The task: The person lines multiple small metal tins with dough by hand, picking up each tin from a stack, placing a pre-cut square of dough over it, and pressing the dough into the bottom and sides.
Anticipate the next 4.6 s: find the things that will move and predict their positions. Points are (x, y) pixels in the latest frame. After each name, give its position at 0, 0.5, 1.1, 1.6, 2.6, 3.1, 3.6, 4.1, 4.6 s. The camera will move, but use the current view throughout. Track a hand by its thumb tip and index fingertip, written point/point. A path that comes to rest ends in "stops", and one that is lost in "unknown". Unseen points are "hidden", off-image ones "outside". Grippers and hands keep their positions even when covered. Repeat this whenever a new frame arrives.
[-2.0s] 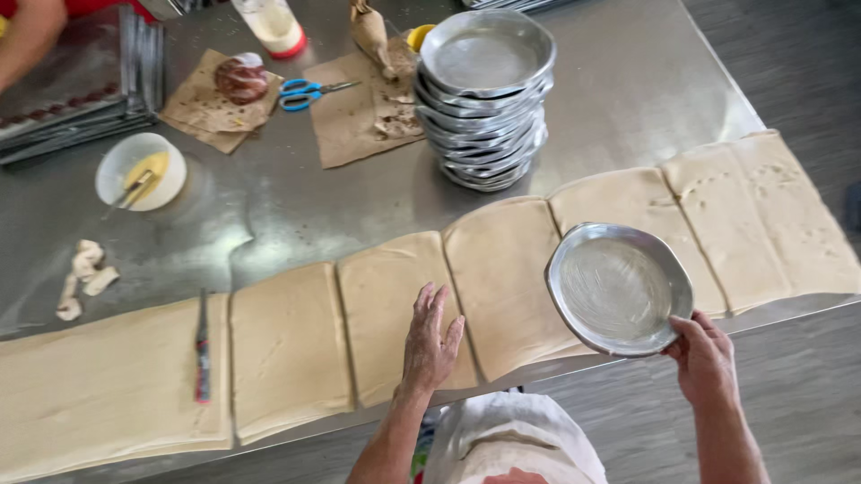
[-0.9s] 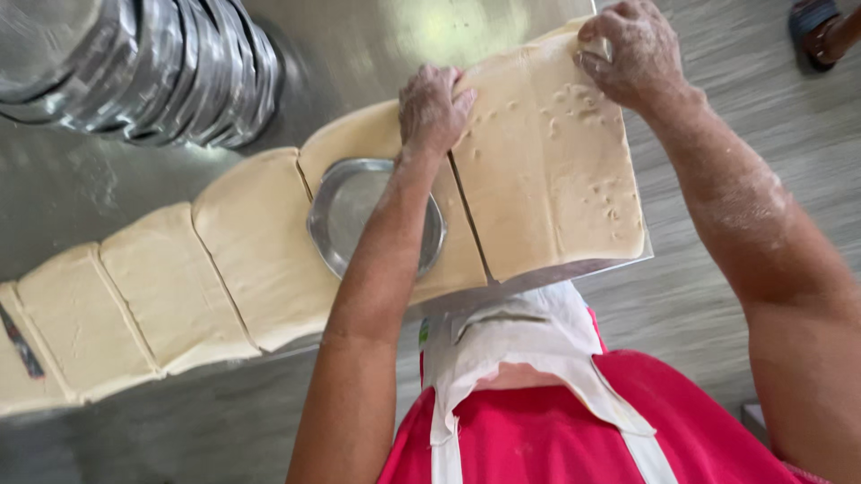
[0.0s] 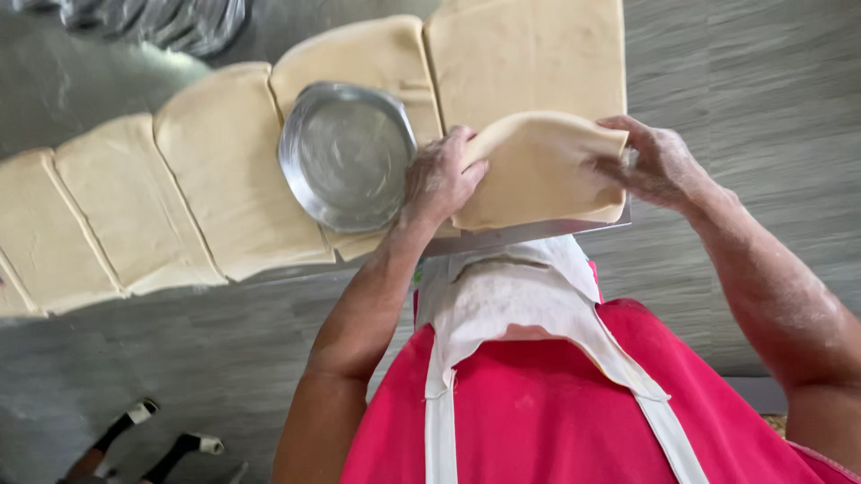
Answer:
square dough sheet: (541, 172) (381, 276) (320, 251) (365, 244) (307, 200) (359, 179) (368, 179) (378, 170) (384, 163)
left hand: (490, 178)/(475, 161) (380, 252)/(388, 240) (374, 232)/(337, 208) (350, 224)/(341, 218) (302, 145)/(279, 123) (438, 160)/(407, 118) (460, 175)/(443, 135) (414, 233)/(419, 224) (356, 195)/(347, 188)
right hand: (593, 178)/(600, 147) (561, 211)/(542, 209) (495, 185)/(508, 140) (523, 183)/(523, 175) (455, 123)/(461, 97) (457, 158)/(454, 128) (455, 155)/(453, 123) (469, 142)/(461, 109) (411, 247)/(400, 204)

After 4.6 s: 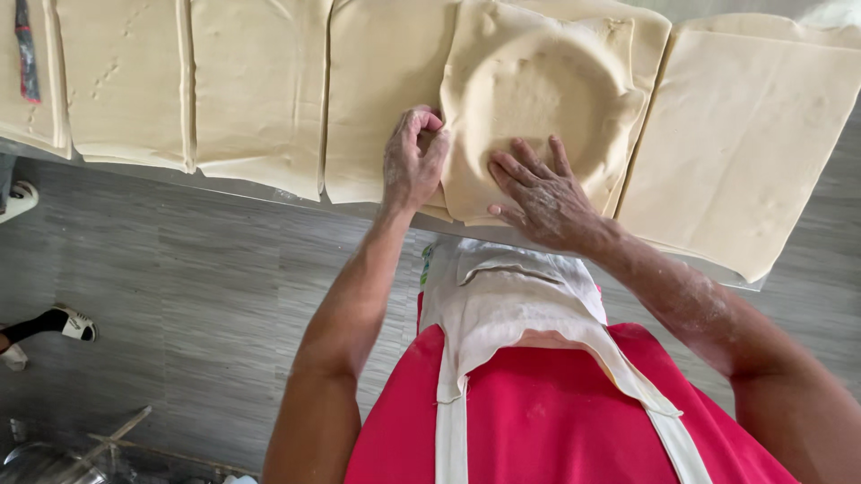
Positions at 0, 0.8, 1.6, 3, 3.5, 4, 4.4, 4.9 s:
square dough sheet: (538, 110) (591, 53) outside hidden hidden hidden hidden hidden
square dough sheet: (740, 141) (740, 141) (740, 141) (715, 152) (705, 196) (560, 229) (553, 166) (549, 125)
left hand: (450, 137)/(440, 127) (509, 82)/(510, 52) outside (566, 71)/(565, 43) (625, 186)/(619, 152) (440, 197)/(442, 174) (484, 220)/(480, 201) (476, 105)/(461, 76)
right hand: (495, 210)/(494, 162) (852, 65)/(775, 32) outside/(820, 129) (741, 181)/(712, 166) (727, 201)/(732, 178) (662, 183)/(640, 173) (611, 214)/(620, 190) (627, 89)/(651, 50)

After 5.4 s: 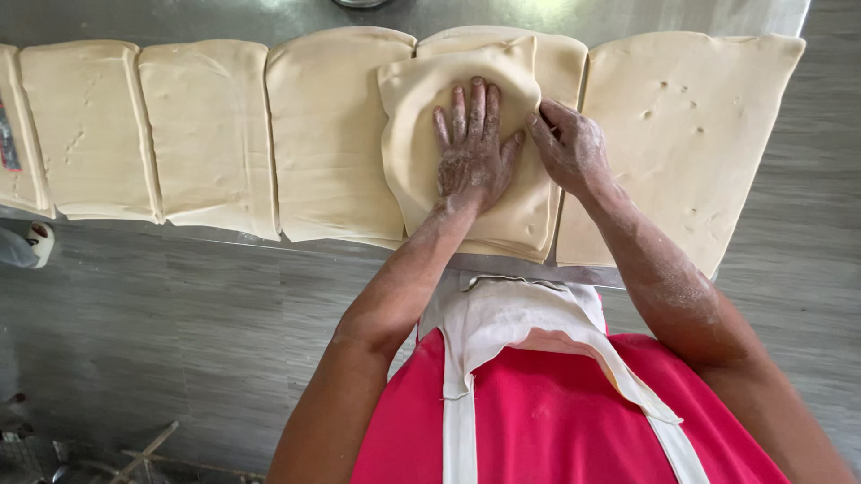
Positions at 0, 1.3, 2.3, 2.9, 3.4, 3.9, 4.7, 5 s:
round metal pie tin: hidden hidden outside outside outside outside (469, 118) (469, 118)
square dough sheet: (464, 137) (498, 158) (668, 1) outside stops
square dough sheet: (679, 145) (679, 145) (679, 145) (679, 145) (682, 145) (696, 148) (649, 209) (614, 256)
left hand: (514, 139)/(486, 92) (444, 157)/(432, 131) (618, 59)/(611, 60) (489, 50)/(467, 22) unknown
right hand: (532, 123)/(535, 124) (457, 135)/(446, 120) (773, 75)/(759, 59) (726, 91)/(744, 51) (737, 78)/(744, 76) (692, 198)/(665, 187) (674, 195)/(665, 175) (648, 241)/(614, 215)

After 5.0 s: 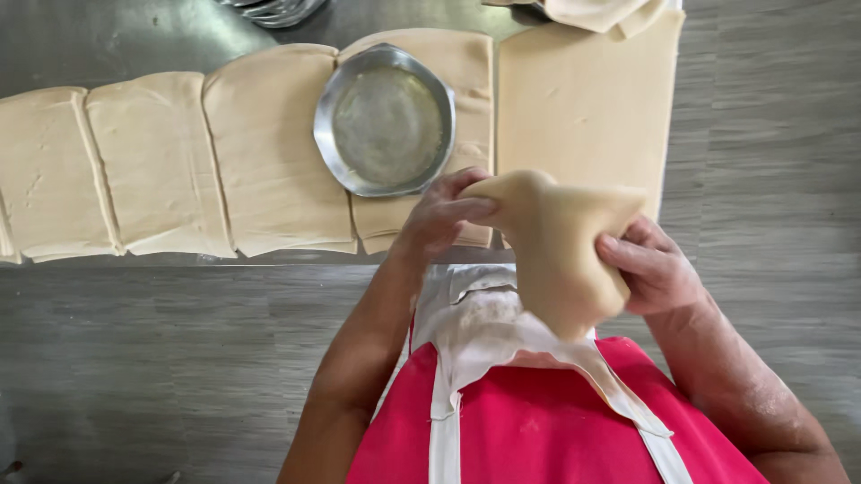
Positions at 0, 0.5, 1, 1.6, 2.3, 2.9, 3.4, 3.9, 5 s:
round metal pie tin: (385, 120) (385, 120) (385, 120) hidden hidden hidden (442, 124) hidden hidden
square dough sheet: (558, 242) (439, 198) (469, 165) (438, 127) (453, 125) (447, 112) (455, 129) outside hidden
left hand: (498, 198)/(504, 179) (361, 171)/(361, 165) (428, 229)/(418, 214) (470, 123)/(440, 75) (501, 186)/(508, 159) (398, 125)/(384, 122) (406, 141)/(412, 118) outside outside
right hand: (609, 235)/(578, 210) (574, 159)/(555, 149) (544, 212)/(544, 197) (528, 119)/(542, 81) (543, 116)/(546, 74) (418, 159)/(419, 133) (567, 35)/(543, 27) outside/(850, 114) outside

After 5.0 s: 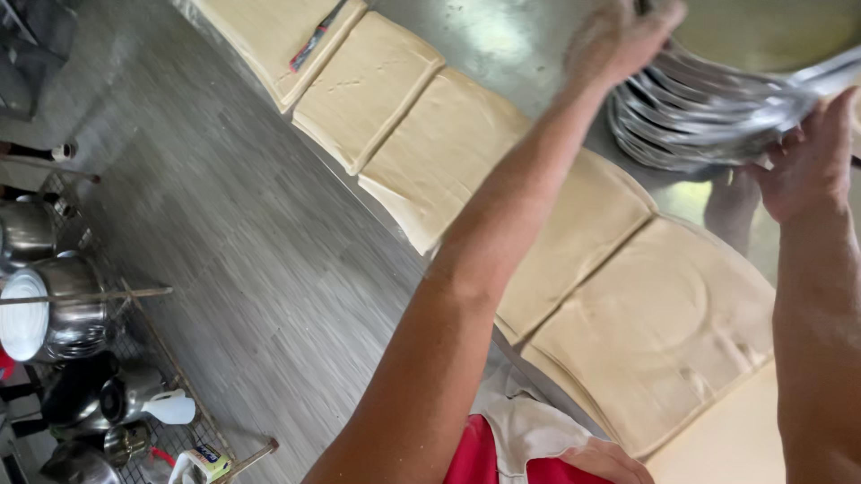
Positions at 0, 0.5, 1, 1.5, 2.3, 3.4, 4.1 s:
round metal pie tin: (760, 27) (750, 36) (737, 72) (717, 246) (717, 246) (717, 246) hidden
square dough sheet: (733, 437) (733, 437) (733, 437) (775, 386) (708, 385) (619, 285) (658, 258)
right hand: (840, 94)/(796, 93) (799, 119)/(790, 108) outside outside (815, 440)/outside (717, 330)/(752, 317) (804, 295)/(792, 271)

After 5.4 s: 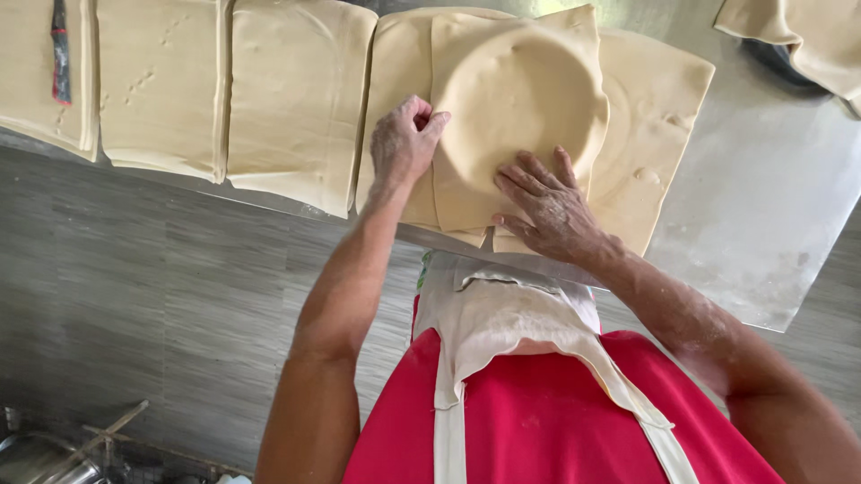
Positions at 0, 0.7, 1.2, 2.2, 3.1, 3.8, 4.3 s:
round metal pie tin: hidden hidden hidden outside outside outside (463, 95)
square dough sheet: (518, 118) (510, 112) (545, 90) outside outside stops
left hand: (448, 107)/(432, 110) (513, 195)/(518, 157) (569, 110)/(561, 72) (562, 30)/(546, 27) (622, 12)/outside outside (398, 99)/(378, 71)
right hand: (500, 214)/(497, 169) (598, 81)/(609, 42) (589, 108)/(584, 93) outside (712, 60)/(751, 16) (714, 84)/(740, 57) (693, 178)/(682, 157)

